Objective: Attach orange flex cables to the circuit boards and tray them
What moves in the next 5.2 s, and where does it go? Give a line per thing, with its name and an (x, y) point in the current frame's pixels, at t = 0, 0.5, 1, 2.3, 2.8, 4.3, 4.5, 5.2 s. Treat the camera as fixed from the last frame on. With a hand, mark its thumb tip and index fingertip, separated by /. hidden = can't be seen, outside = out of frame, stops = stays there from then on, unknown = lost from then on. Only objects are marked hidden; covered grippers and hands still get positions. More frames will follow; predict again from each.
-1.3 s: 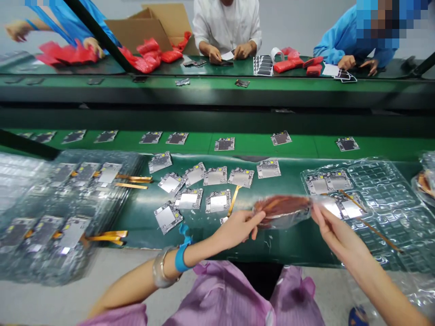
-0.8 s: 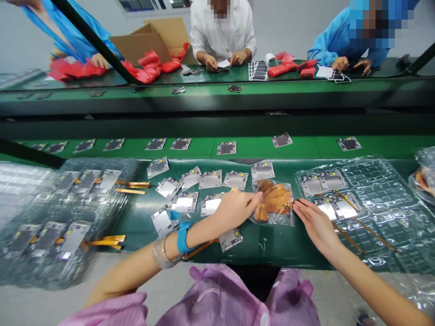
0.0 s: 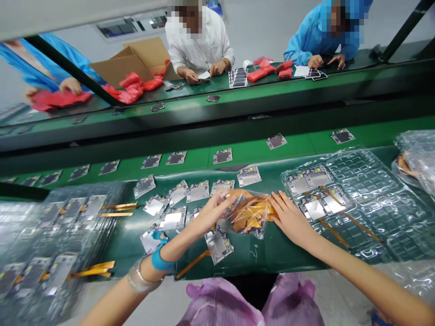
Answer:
clear plastic bag: (246, 213) (248, 216) (235, 209) (217, 207) (185, 225) (237, 255) (231, 244) hidden
bunch of orange flex cables: (253, 212) (257, 213) (257, 208) (254, 206) (242, 209) (249, 209) stops
left hand: (234, 196)/(232, 196) (235, 196)/(238, 199) (231, 183)/(236, 194) (216, 201)/(217, 187) (189, 219)/(196, 202) (211, 222)/(216, 222) (198, 219)/(204, 218) unknown
right hand: (272, 215)/(268, 199) (275, 214)/(269, 199) (277, 214)/(271, 201) (266, 214)/(262, 201) (249, 213)/(244, 197) (242, 227)/(246, 223) (250, 226)/(249, 216) (269, 205)/(267, 200)

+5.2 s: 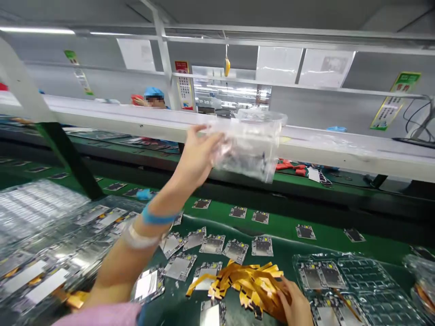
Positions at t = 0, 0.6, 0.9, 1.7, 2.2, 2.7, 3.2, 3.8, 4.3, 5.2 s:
clear plastic bag: (246, 148) (238, 136) hidden hidden hidden hidden hidden hidden hidden hidden
shielded circuit board: (260, 217) (260, 217) (260, 217) (260, 217) (286, 217) (269, 241) (264, 279) (258, 279) (252, 292) (252, 316)
orange flex cable: hidden hidden hidden hidden hidden hidden (293, 303) (278, 308) (267, 320) (266, 322)
left hand: (223, 131)/(213, 125) (245, 165)/(239, 160) (264, 288)/(262, 289) (293, 249)/(290, 241) (290, 221)/(287, 215) (264, 254)/(263, 246) (266, 306)/(261, 296) (262, 305)/(253, 295) (265, 320)/(259, 325) outside
right hand: (280, 287)/(277, 281) (286, 289)/(283, 287) outside/(276, 324) (306, 291)/(301, 299) (309, 286)/(308, 293) outside (284, 312)/(285, 320) (269, 325)/(272, 322) (268, 322)/outside outside

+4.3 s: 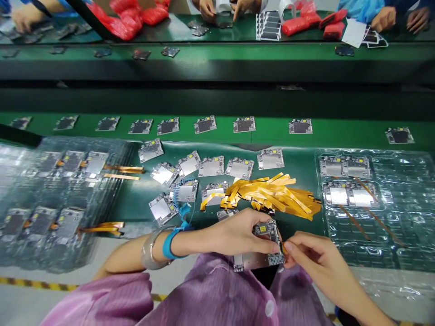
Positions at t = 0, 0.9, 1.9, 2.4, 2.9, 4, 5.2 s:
shielded circuit board: (264, 246) (262, 243) hidden hidden (389, 169) stops
shielded circuit board: (244, 124) (244, 124) (279, 124) (275, 127) (236, 196) (215, 204) (251, 231)
orange flex cable: (285, 250) (282, 248) hidden hidden (420, 186) hidden hidden
orange flex cable: hidden hidden hidden hidden hidden (236, 190) (281, 230)
left hand: (282, 252)/(275, 247) (277, 250)/(278, 244) (282, 132)/(277, 112) (279, 128)/(273, 124) (239, 194)/(235, 194) (220, 201)/(221, 195) (270, 231)/(264, 229)
right hand: (284, 244)/(285, 264) (283, 249)/(280, 252) unknown

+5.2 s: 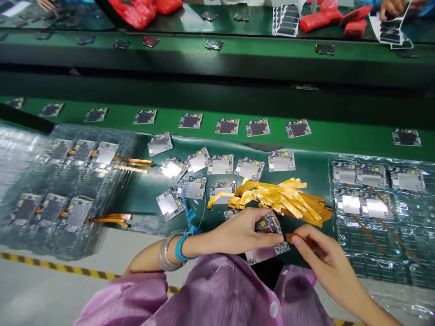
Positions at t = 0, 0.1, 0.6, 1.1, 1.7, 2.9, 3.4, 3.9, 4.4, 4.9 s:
shielded circuit board: (266, 238) (266, 241) (265, 244) (265, 245) (265, 247) hidden hidden (411, 213) stops
shielded circuit board: (227, 127) (227, 127) (227, 127) (227, 127) (227, 127) (227, 127) (287, 129) (321, 151) (278, 239) (253, 229)
orange flex cable: (294, 238) (294, 241) (298, 244) (300, 244) (301, 247) hidden hidden hidden outside hidden
left hand: (284, 239)/(277, 235) (286, 245)/(278, 241) (284, 247)/(280, 241) (285, 247)/(280, 242) (287, 248)/(282, 246) (289, 133)/(284, 122) (276, 134)/(275, 125) (304, 162)/(293, 146) (277, 249)/(271, 242) (255, 240)/(255, 226)
right hand: (295, 238)/(294, 249) (291, 240)/(290, 253) (289, 243)/(287, 254) (291, 244)/(287, 254) (290, 247)/(288, 259) unknown

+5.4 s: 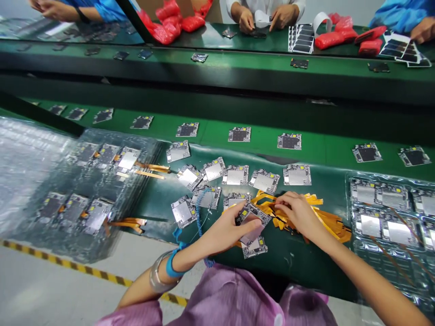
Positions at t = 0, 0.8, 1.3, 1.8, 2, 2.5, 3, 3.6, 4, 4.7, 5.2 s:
shielded circuit board: (252, 224) (283, 248) (283, 252) (295, 240) (310, 252) (375, 273) (368, 259) (376, 262) stops
shielded circuit board: (290, 141) (290, 141) (290, 141) (290, 141) (290, 141) (290, 141) (361, 152) (302, 200) (267, 230) (294, 249) (296, 248)
orange flex cable: (273, 205) (306, 253) (303, 256) (313, 244) (331, 267) (372, 318) (378, 308) (382, 296) stops
orange flex cable: hidden hidden hidden hidden hidden hidden hidden hidden (302, 236) (311, 242) (307, 248)
left hand: (261, 223)/(257, 212) (297, 255)/(290, 252) (300, 261)/(297, 257) (308, 241)/(304, 245) (319, 254)/(320, 256) (323, 159)/(320, 154) (342, 158)/(344, 142) (296, 202)/(291, 177) (271, 225)/(271, 213) (296, 246)/(289, 239) (292, 251)/(289, 246)
right hand: (278, 202)/(276, 207) (305, 251)/(307, 257) (302, 257)/(299, 262) (324, 254)/(321, 242) (338, 267)/(331, 256) (402, 287)/(388, 288) (390, 269)/(388, 276) (322, 234)/(315, 228) (281, 206)/(280, 210) (298, 242)/(298, 236) (302, 239)/(304, 242)

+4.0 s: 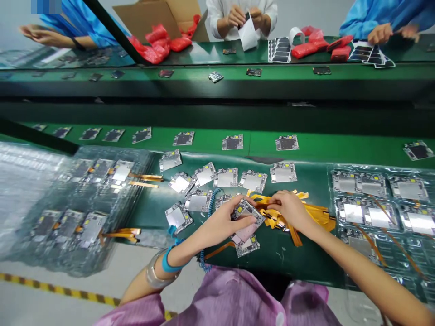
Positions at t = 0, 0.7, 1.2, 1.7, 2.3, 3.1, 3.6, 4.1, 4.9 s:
shielded circuit board: (247, 220) (270, 237) (276, 237) (274, 231) (266, 224) (269, 241) (269, 243) (270, 243) (266, 243)
orange flex cable: (291, 229) (294, 231) (291, 237) (290, 235) (287, 230) (288, 244) (289, 246) stops
left hand: (256, 218)/(256, 208) (279, 235)/(273, 230) (276, 240)/(274, 236) (274, 225)/(273, 220) (274, 215)/(271, 213) (277, 239)/(279, 231) (279, 240)/(280, 234) (279, 239)/(281, 233) (283, 235)/(280, 236)
right hand: (270, 203)/(269, 207) (281, 232)/(284, 228) (285, 229)/(289, 233) (286, 227)/(290, 217) (292, 205)/(289, 203) (284, 232)/(286, 238) (284, 235)/(287, 242) (287, 234)/(290, 241) (288, 235)/(285, 233)

